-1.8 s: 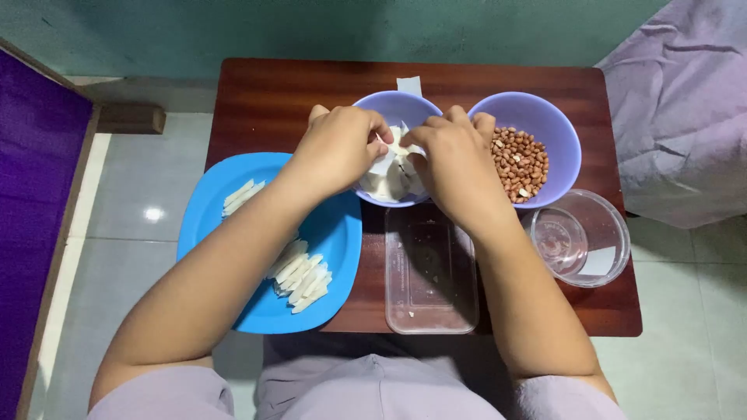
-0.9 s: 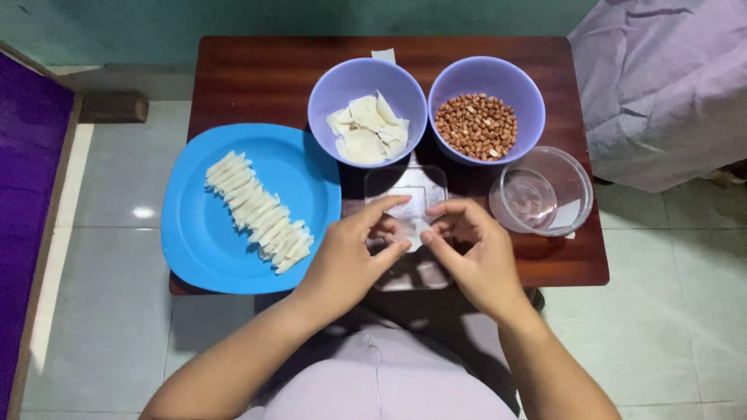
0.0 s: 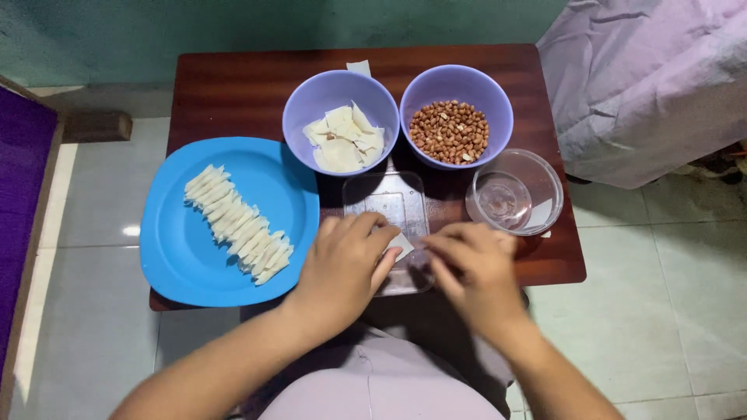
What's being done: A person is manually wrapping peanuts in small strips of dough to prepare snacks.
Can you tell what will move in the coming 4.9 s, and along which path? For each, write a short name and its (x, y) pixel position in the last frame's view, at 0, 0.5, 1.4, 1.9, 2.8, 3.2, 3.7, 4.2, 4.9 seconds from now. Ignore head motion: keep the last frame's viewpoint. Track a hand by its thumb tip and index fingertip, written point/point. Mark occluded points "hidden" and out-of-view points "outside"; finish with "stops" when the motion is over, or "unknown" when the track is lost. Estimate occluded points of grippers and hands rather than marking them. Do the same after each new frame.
left hand: (394, 250)/(397, 232) (432, 117)/(426, 123) (442, 108)/(444, 114) (417, 274)/(420, 260) (385, 270)/(384, 267) stops
right hand: (430, 258)/(419, 243) (498, 125)/(488, 117) (459, 119)/(463, 117) (449, 275)/(455, 267) (393, 267)/(390, 264) (395, 268)/(391, 260) (393, 273)/(390, 262) (395, 267)/(389, 263) (393, 262)/(386, 252)

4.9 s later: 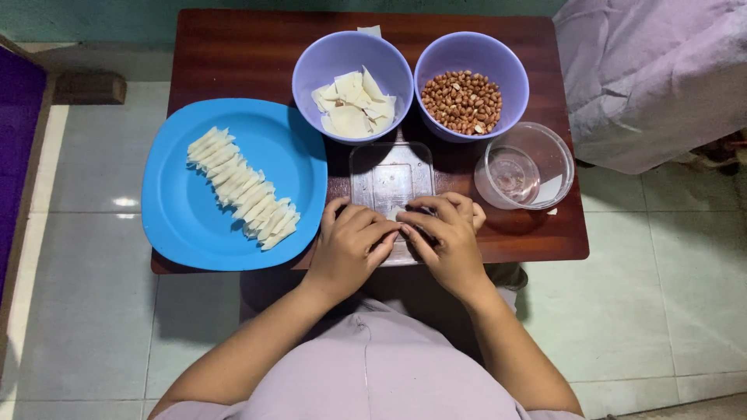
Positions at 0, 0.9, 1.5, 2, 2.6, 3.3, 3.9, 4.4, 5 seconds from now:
right hand: (402, 227)/(396, 216) (400, 229)/(405, 222) (401, 230)/(405, 225) (402, 227)/(405, 222) (401, 226)/(402, 219) (401, 229)/(403, 221) (496, 187)/(510, 188) (439, 229)/(416, 211) (424, 226)/(400, 220)

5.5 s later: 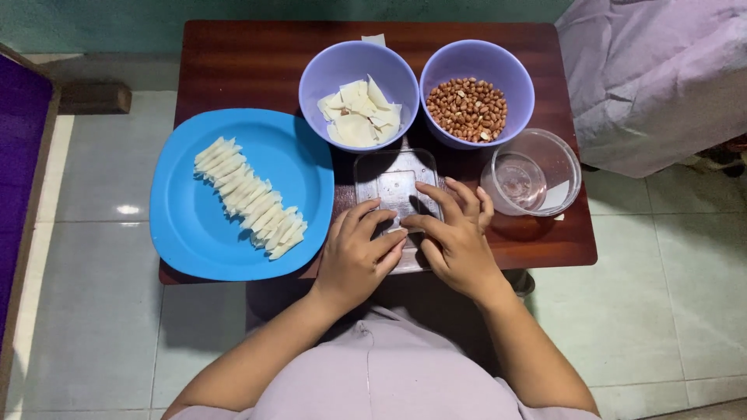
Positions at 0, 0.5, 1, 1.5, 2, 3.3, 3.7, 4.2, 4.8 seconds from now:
small white dough wrapper: (403, 229) (402, 233) (400, 231) (399, 231) (402, 231) (400, 232) (400, 234) (401, 234) (392, 253)
left hand: (403, 240)/(404, 235) (402, 238)/(401, 231) (398, 234)/(394, 230) (405, 239)/(397, 227) (402, 235)/(398, 229) (404, 237)/(398, 232) (407, 242)/(401, 229) (402, 238)/(400, 229) (387, 257)/(387, 249)
right hand: (426, 235)/(405, 224) (407, 235)/(409, 228) (405, 236)/(406, 229) (405, 234)/(406, 228) (406, 234)/(405, 226) (407, 236)/(409, 230) (409, 233)/(409, 229) (408, 234)/(407, 229) (399, 251)/(398, 244)

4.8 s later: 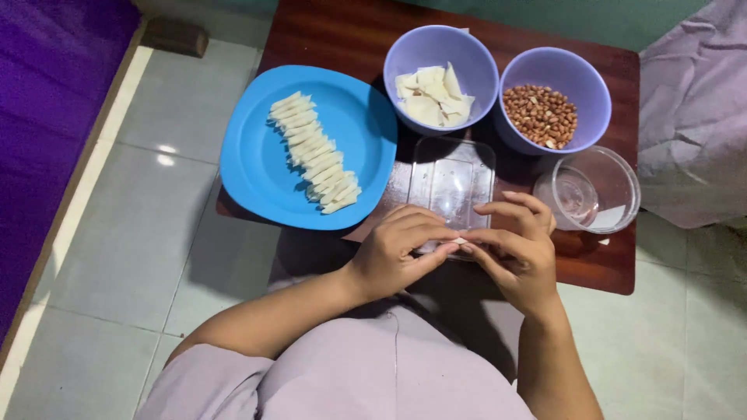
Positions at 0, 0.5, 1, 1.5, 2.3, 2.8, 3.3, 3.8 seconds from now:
small white dough wrapper: (458, 240) (346, 209) (280, 119) (281, 111) hidden hidden hidden hidden
left hand: (454, 242)/(457, 234) (345, 216)/(339, 208) (278, 125)/(279, 116) (274, 117)/(275, 113) (402, 84)/(402, 81) (411, 80)/(411, 80) (427, 83)/(433, 66) (434, 75)/(441, 70)
right hand: (461, 241)/(463, 233) (350, 213)/(347, 204) (290, 118)/(282, 111) (286, 112)/(281, 106) (426, 99)/(433, 96) (438, 95)/(435, 91) (454, 85)/(451, 67) (453, 85)/(458, 43)

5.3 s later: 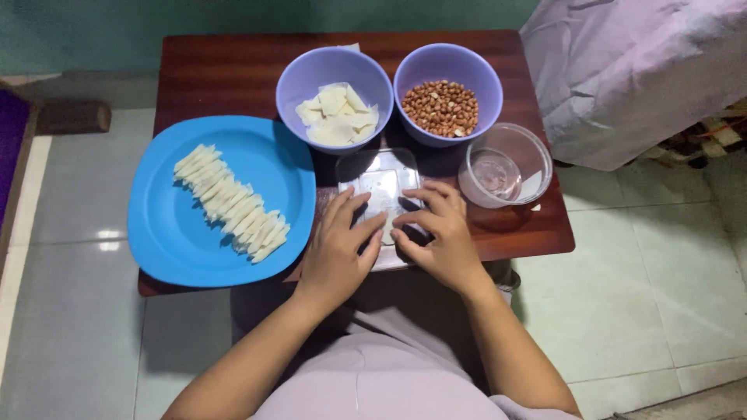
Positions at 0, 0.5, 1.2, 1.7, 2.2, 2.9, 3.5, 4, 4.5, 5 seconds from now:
left hand: (379, 232)/(384, 215) (391, 238)/(399, 220) (440, 90)/(443, 94) (448, 83)/(439, 92) (439, 132)/(438, 115) (381, 246)/(385, 234) (374, 241)/(382, 231) (377, 244)/(379, 230) (379, 241)/(378, 236) (380, 242)/(377, 238)
right hand: (391, 231)/(395, 223) (408, 226)/(404, 217) (468, 104)/(468, 98) (461, 95)/(468, 96) (455, 199)/(451, 188) (388, 243)/(386, 235) (388, 243)/(383, 236) (386, 245)/(382, 235) (386, 243)/(381, 232) (389, 238)/(383, 232)

